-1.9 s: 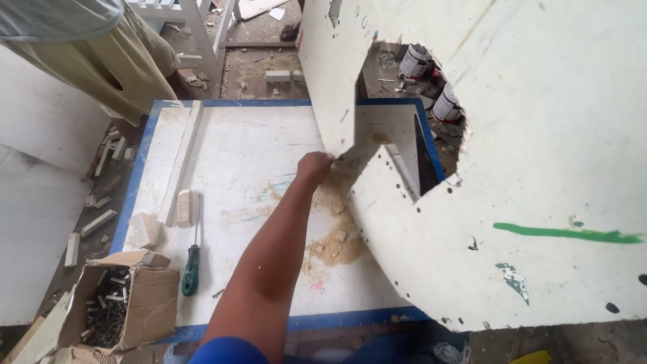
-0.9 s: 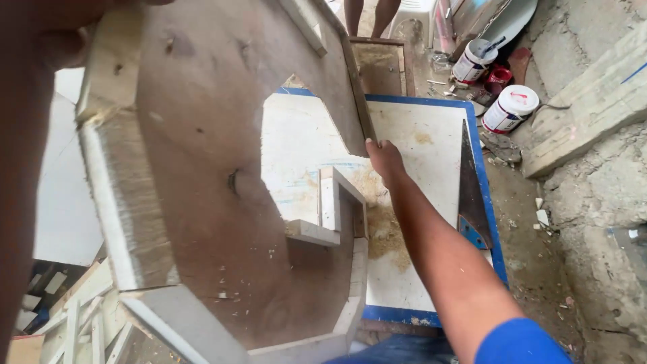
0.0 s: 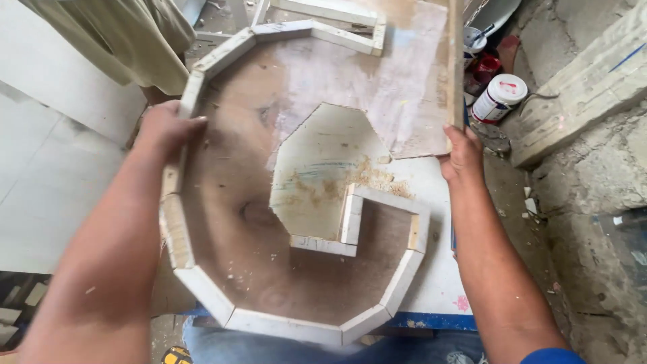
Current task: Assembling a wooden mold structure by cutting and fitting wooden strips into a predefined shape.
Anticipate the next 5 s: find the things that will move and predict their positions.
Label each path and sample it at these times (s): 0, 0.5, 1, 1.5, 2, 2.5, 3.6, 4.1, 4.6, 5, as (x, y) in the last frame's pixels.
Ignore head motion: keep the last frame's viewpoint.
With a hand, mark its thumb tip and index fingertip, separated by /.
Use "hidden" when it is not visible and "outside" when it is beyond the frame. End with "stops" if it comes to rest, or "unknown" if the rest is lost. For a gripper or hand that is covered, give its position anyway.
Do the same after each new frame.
plywood number 5 mold with wooden rim: (288, 162) (317, 178) (319, 165) (346, 169) (358, 165) (337, 150) (325, 184) (334, 190) (312, 193) (301, 184)
long white wooden strip: (207, 123) (207, 123) (207, 123) (207, 123) (207, 123) (133, 106) (256, 82) (260, 73) (223, 97) (238, 123)
short white wooden block: (213, 186) (213, 186) (213, 186) (213, 186) (211, 181) (180, 167) (251, 125) (249, 120) (221, 153) (233, 177)
left hand: (210, 125)/(194, 114) (242, 155)/(226, 151) (228, 157)/(217, 159) (278, 215)/(263, 217) (213, 187)/(196, 179) (182, 165)/(173, 173) (249, 149)/(229, 136) (244, 126)/(229, 122) (219, 175)/(205, 167) (218, 191)/(203, 182)
right hand: (443, 124)/(448, 116) (447, 135)/(453, 127) (467, 73)/(473, 70) (470, 29)/(476, 9) (469, 48)/(474, 29) (433, 49)/(437, 33) (505, 248)/(526, 252) (506, 234)/(513, 225) (492, 180)/(497, 160) (498, 218)/(503, 200)

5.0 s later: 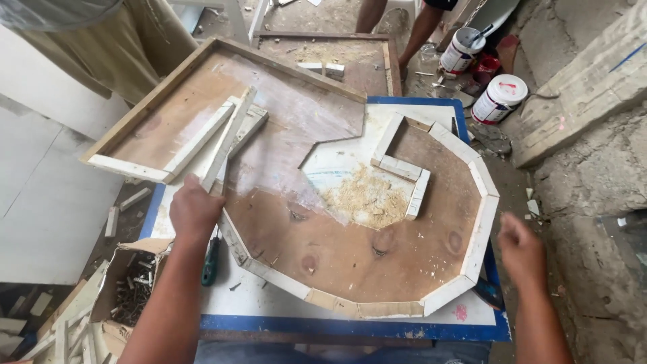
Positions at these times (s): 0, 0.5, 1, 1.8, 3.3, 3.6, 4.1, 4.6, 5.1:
plywood number 5 mold with wooden rim: (298, 192) (297, 192) (297, 192) (297, 192) (292, 187) (289, 187) (284, 193) stops
long white wooden strip: (228, 140) (294, 194) (281, 207) (225, 143) (225, 122) (221, 121) (204, 141) (232, 142) (233, 146)
hand saw with blue handle: hidden (491, 267) (542, 275) (284, 285) (274, 306) stops
short white wooden block: (229, 186) (245, 219) (263, 254) (228, 215) (222, 167) (218, 171) (202, 183) hidden hidden
left hand: (215, 201)/(200, 193) (269, 262)/(263, 245) (263, 268)/(254, 255) (241, 225)/(223, 218) (220, 180)/(208, 172) (210, 185)/(202, 174) (212, 191)/(183, 187) (239, 185)/(220, 173) (268, 206)/(219, 162)
right hand: (497, 223)/(502, 204) (488, 295)/(497, 270) (568, 339)/(578, 318) (352, 327)/(340, 302) (462, 267)/(488, 244) (464, 257)/(491, 235) (459, 261)/(478, 238) stops

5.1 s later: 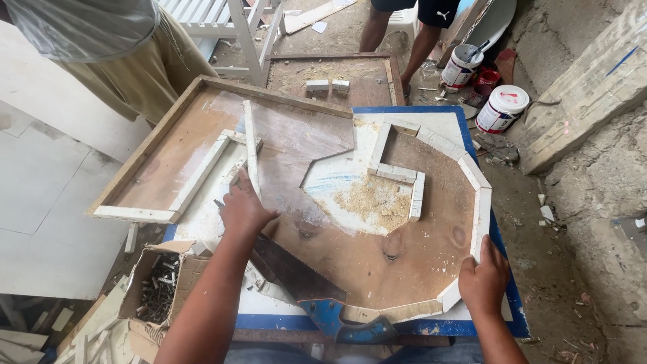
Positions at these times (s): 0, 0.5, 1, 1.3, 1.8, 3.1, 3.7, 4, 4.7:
short white wooden block: hidden hidden (369, 260) (386, 255) (395, 258) (407, 236) (406, 231) (409, 233) (322, 217)
left hand: (284, 208)/(238, 168) (255, 218)/(248, 199) (382, 272)/(378, 251) (383, 267)/(382, 257) (399, 271)/(390, 242) (393, 255)/(387, 232) (390, 247)/(389, 234) (390, 245)/(392, 234) (295, 223)/(297, 216)
right hand: (472, 258)/(488, 235) (472, 258)/(489, 235) (473, 256)/(482, 234) (417, 270)/(420, 245) (394, 286)/(403, 250) (427, 236)/(429, 218) (418, 237)/(427, 217) (423, 240)/(428, 219) (414, 246)/(401, 236)

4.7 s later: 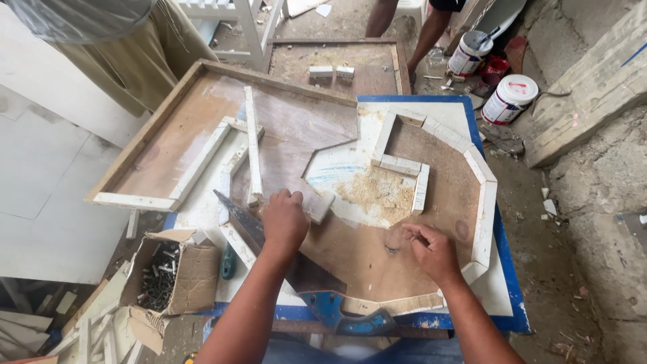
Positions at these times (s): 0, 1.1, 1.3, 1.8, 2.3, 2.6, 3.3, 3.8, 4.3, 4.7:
long white wooden strip: (253, 142) (243, 132) (243, 133) (240, 129) (246, 140) stops
short white wooden block: (254, 200) (251, 182) (260, 182) (293, 187) (331, 192) (358, 196) (408, 217) (413, 216) (417, 218) (408, 217)
left hand: (296, 212)/(298, 204) (259, 181)/(243, 174) (243, 174)/(230, 171) (262, 167)/(243, 157) (278, 183)/(267, 168) (362, 210)/(363, 177) (398, 232)/(392, 221) (403, 226)/(402, 214) (405, 221)/(398, 205) (398, 236)/(393, 223)
right hand: (416, 237)/(403, 226) (414, 235)/(403, 229) (414, 236)/(403, 230) (414, 237)/(403, 231) (414, 236)/(403, 230) (415, 232)/(407, 220) (420, 231)/(429, 210) (423, 226)/(430, 205) (428, 216)/(431, 219) (413, 223)/(427, 217)

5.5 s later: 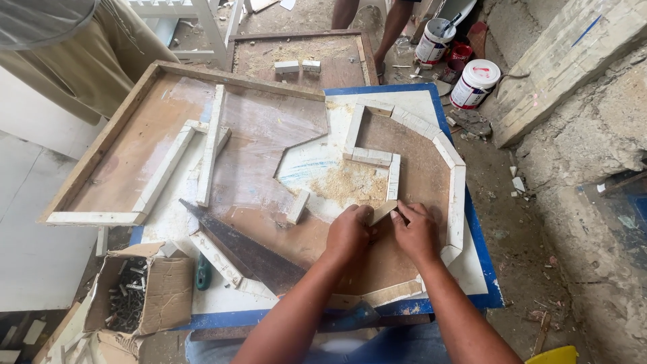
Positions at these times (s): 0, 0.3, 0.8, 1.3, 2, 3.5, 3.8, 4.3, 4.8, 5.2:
left hand: (378, 230)/(370, 219) (374, 234)/(371, 215) (372, 230)/(374, 214) (373, 232)/(382, 212) (370, 232)/(383, 209) (369, 236)/(383, 213) (366, 233)/(372, 199) (368, 231)/(365, 196) (373, 230)/(369, 198) (375, 231)/(374, 205)
right hand: (392, 213)/(398, 202) (393, 208)/(399, 201) (394, 207)/(398, 201) (395, 212)/(397, 202) (396, 213)/(396, 201) (388, 233)/(400, 204) (392, 206)/(395, 201) stops

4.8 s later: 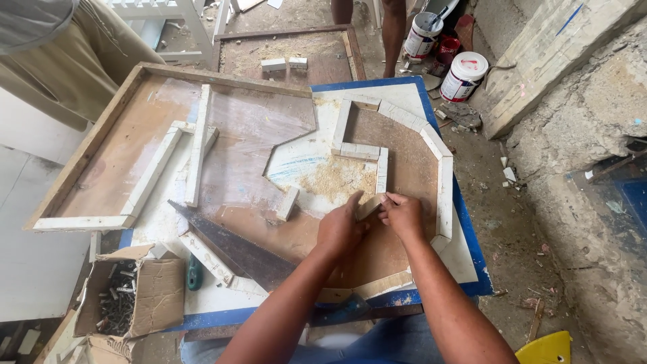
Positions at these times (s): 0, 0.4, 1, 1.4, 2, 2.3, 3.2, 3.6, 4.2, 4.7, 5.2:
short white wooden block: (288, 203) (288, 203) (330, 206) (335, 211) (339, 214) (341, 215) (337, 217) (338, 217) (331, 225) (333, 223) (340, 218)
left hand: (364, 224)/(359, 193) (366, 225)/(364, 200) (336, 217)/(333, 202) (344, 215)/(328, 195) (333, 221)/(340, 212) (333, 224)/(345, 202) (334, 234)/(318, 196) (326, 230)/(332, 203) (329, 239)/(327, 219) (345, 239)/(321, 216) (352, 230)/(326, 212)

